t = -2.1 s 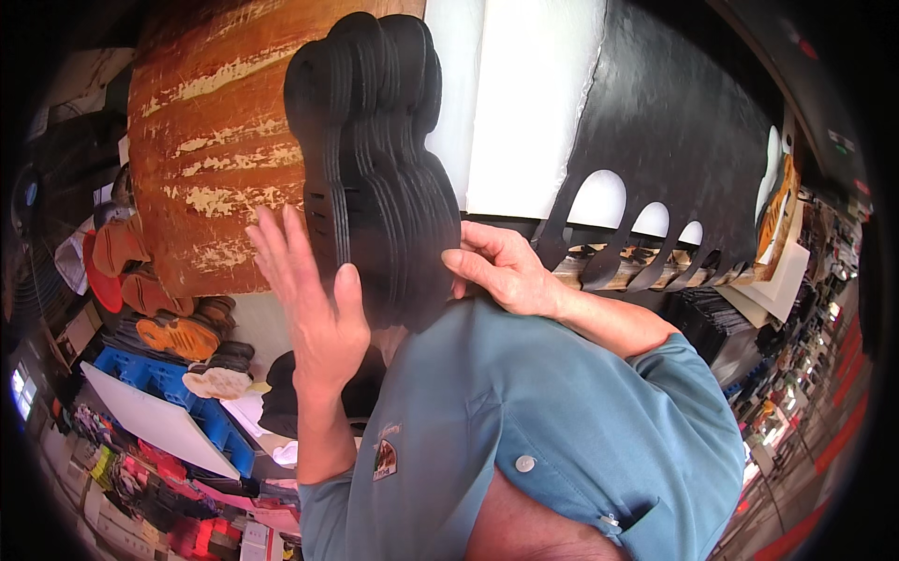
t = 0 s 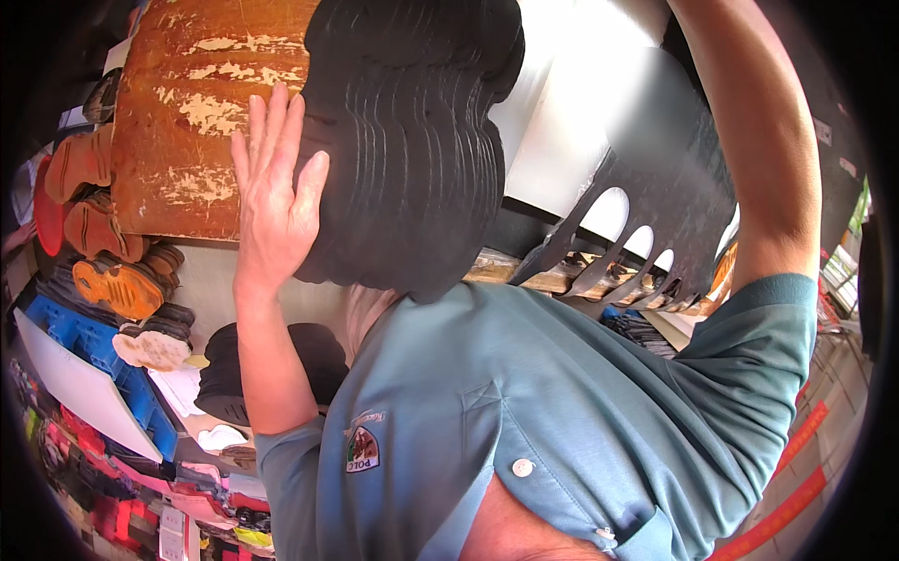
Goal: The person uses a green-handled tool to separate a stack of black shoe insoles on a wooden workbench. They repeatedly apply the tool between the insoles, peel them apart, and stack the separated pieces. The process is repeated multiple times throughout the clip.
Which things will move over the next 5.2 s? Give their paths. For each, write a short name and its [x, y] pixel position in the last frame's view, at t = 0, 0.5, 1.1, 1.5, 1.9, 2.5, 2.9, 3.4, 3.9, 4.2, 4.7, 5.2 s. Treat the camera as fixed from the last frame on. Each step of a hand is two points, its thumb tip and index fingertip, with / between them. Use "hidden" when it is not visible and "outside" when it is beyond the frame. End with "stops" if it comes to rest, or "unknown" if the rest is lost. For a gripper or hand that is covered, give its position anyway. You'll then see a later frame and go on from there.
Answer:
stack of black insoles: [405, 140] [402, 138] [432, 174] [432, 174] [432, 174] [395, 130] [392, 125] [398, 121] [381, 116] [383, 115] [386, 115] [373, 103]
green-handled air gun with hose: hidden hidden [333, 12] [426, 74] [524, 198] [597, 253] [595, 233] [592, 252] [616, 199] [620, 210] [616, 233] [633, 212]
left hand: [318, 156]/[299, 96] [325, 149]/[295, 90] [163, 101]/[349, 6] [428, 121]/[447, 50] [568, 230]/[550, 190] [305, 157]/[290, 97] [306, 157]/[283, 90] [351, 163]/[317, 83] [343, 166]/[314, 75] unknown
right hand: outside outside [661, 248]/[667, 224] [571, 294]/[600, 175] [572, 204]/[562, 167] [623, 240]/[632, 233] [614, 232]/[621, 224] [616, 237]/[625, 228] [626, 213]/[635, 203] [630, 219]/[637, 208] [633, 221]/[637, 208] [642, 221]/[649, 210]

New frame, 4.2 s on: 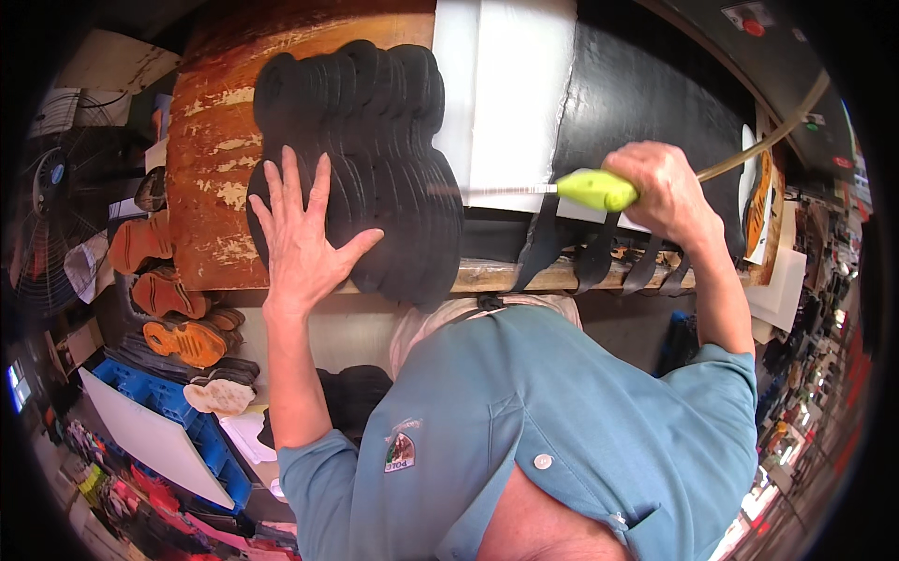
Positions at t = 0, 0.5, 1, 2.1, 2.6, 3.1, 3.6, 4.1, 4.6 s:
stack of black insoles: [361, 171] [360, 170] [350, 164] [333, 164] [330, 163] [328, 162] [315, 168] [308, 164] [298, 165]
green-handled air gun with hose: [597, 189] [598, 212] [612, 188] [606, 199] [608, 214] [613, 180] [588, 217] [590, 175] [615, 174]
right hand: [612, 195]/[610, 181] [613, 196]/[608, 181] [626, 193]/[625, 179] [617, 202]/[622, 191] [623, 205]/[625, 193] [623, 193]/[624, 182] [612, 214]/[608, 199] [616, 174]/[618, 162] [627, 192]/[630, 181]

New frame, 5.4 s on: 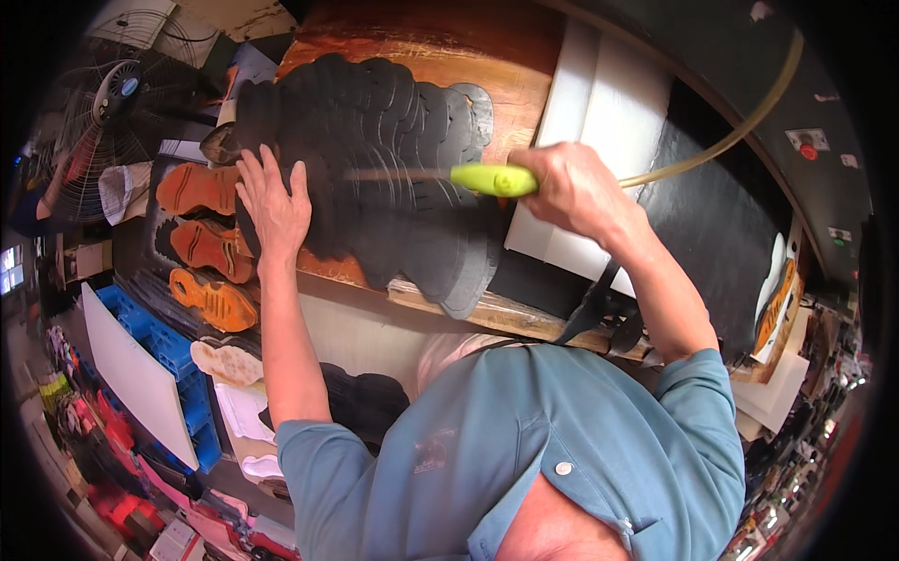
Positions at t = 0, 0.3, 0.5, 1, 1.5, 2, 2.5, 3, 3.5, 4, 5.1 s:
stack of black insoles: [377, 175] [369, 173] [375, 175] [383, 176] [390, 180] [392, 177] [396, 180] [425, 183] stops
green-handled air gun with hose: [493, 180] [485, 187] [491, 167] [554, 168] [636, 188] [574, 162] [570, 103] [608, 260] [554, 345] [616, 259] [327, 30]
left hand: [294, 164]/[267, 143] [260, 160]/[253, 143] [274, 155]/[256, 138] [297, 149]/[277, 124] [309, 149]/[289, 123] [309, 151]/[293, 124] [326, 153]/[314, 127] [388, 157]/[360, 129] [376, 169]/[368, 140] [397, 160]/[355, 142] [404, 200]/[370, 183]
right hand: [527, 188]/[529, 178] [526, 190]/[524, 179] [535, 179]/[528, 167] [578, 177]/[576, 167] [652, 230]/[650, 219] [585, 174]/[598, 167] [576, 134]/[591, 128] [636, 268]/[649, 261] [606, 284]/[613, 273] [609, 229]/[620, 220] [459, 195]/[482, 156]

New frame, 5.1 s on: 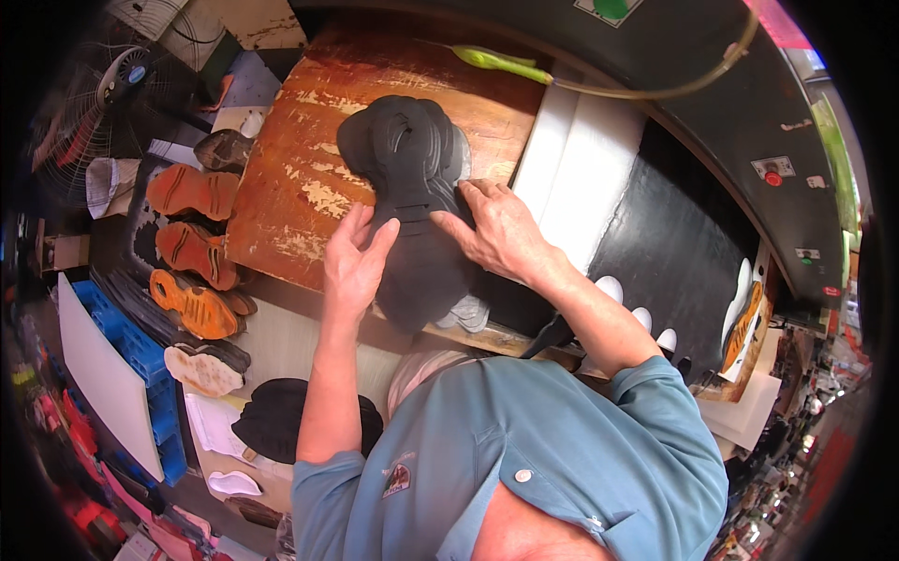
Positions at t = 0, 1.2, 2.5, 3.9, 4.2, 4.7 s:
stack of black insoles: [414, 210] [398, 203] [404, 199] [380, 249] [378, 243] [362, 244]
left hand: [393, 221]/[359, 203] [406, 246]/[353, 172] [376, 257]/[362, 195] [368, 282]/[322, 238] [368, 270]/[319, 238] [288, 267]/[270, 224]
right hand: [444, 220]/[466, 185] [408, 207]/[426, 139] [430, 218]/[416, 122] [426, 251]/[400, 200] [432, 244]/[417, 196] [415, 257]/[413, 217]

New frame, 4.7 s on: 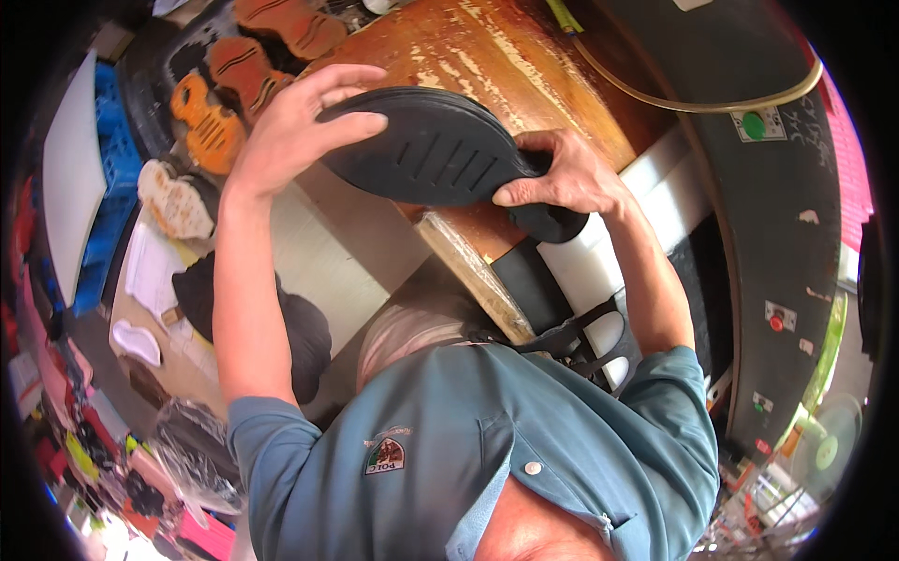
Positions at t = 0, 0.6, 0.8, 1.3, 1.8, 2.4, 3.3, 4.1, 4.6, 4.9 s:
stack of black insoles: [449, 157] [326, 339] [258, 398] [247, 394] [218, 380] stops
stack of black insoles: [274, 323] [274, 323] [274, 323] [274, 323] [274, 323] [213, 353] [234, 341] [189, 401] [464, 294] [553, 243]
left hand: [380, 126]/[379, 79] [273, 336]/[246, 292] [215, 403]/[206, 362] [207, 374]/[213, 358] [210, 344]/[209, 336] [217, 333]/[223, 306] [219, 310]/[222, 291] [192, 388]/[204, 343] [384, 206]/[418, 191] [557, 194]/[529, 131]
right hand: [497, 200]/[504, 166] [405, 365]/[394, 319] [342, 423]/[329, 379] [262, 415]/[274, 383] [247, 304]/[264, 254] [240, 332]/[250, 274] [242, 317]/[258, 267] [267, 438]/[231, 337] [429, 336]/[515, 234] [543, 246]/[615, 223]

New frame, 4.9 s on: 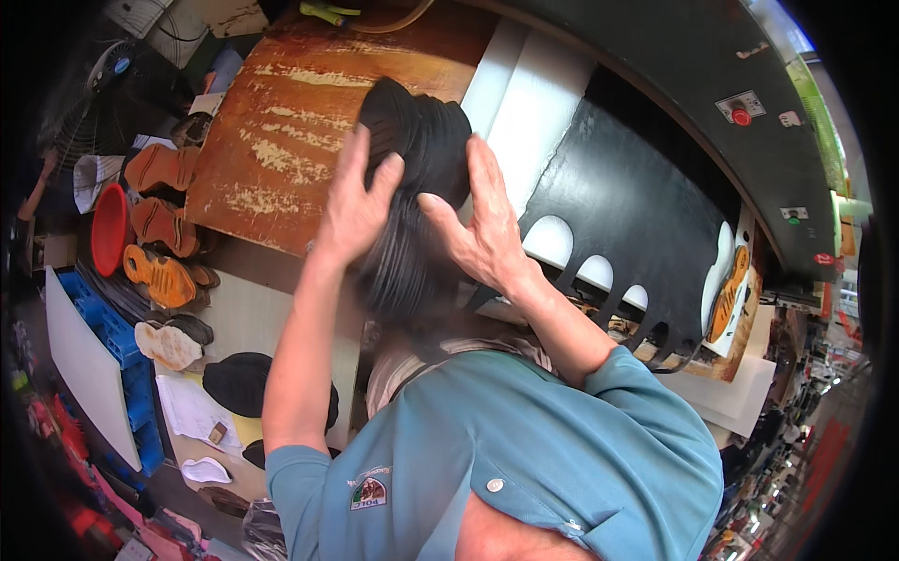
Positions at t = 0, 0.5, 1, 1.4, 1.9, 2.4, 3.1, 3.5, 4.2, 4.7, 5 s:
green-handled air gun with hose: [326, 13] [326, 13] [326, 13] [326, 13] [326, 13] [319, 12] [435, 170] [513, 184] [504, 194] [485, 191] [481, 173]
stack of black insoles: [410, 199] [402, 202] [404, 182] [408, 186] [394, 169] [383, 183] [359, 148] [377, 167] [372, 178] [369, 172] [363, 175]
left hand: [397, 156]/[354, 124] [392, 211]/[364, 154] [390, 179]/[377, 125] [405, 183]/[383, 118] [411, 171]/[392, 106] [389, 155]/[372, 96] [417, 132]/[446, 148] [333, 150]/[322, 117] [299, 144]/[285, 117] [298, 138]/[285, 107] [284, 133]/[269, 102]
right hand: [417, 207]/[471, 139] [447, 293]/[461, 248] [411, 242]/[438, 205] [460, 208]/[468, 185] [464, 133]/[465, 115] [352, 36]/[357, 33] [454, 224]/[442, 141] [531, 208]/[523, 182] [535, 214]/[530, 197] [510, 190]/[517, 183] [503, 196]/[505, 188]

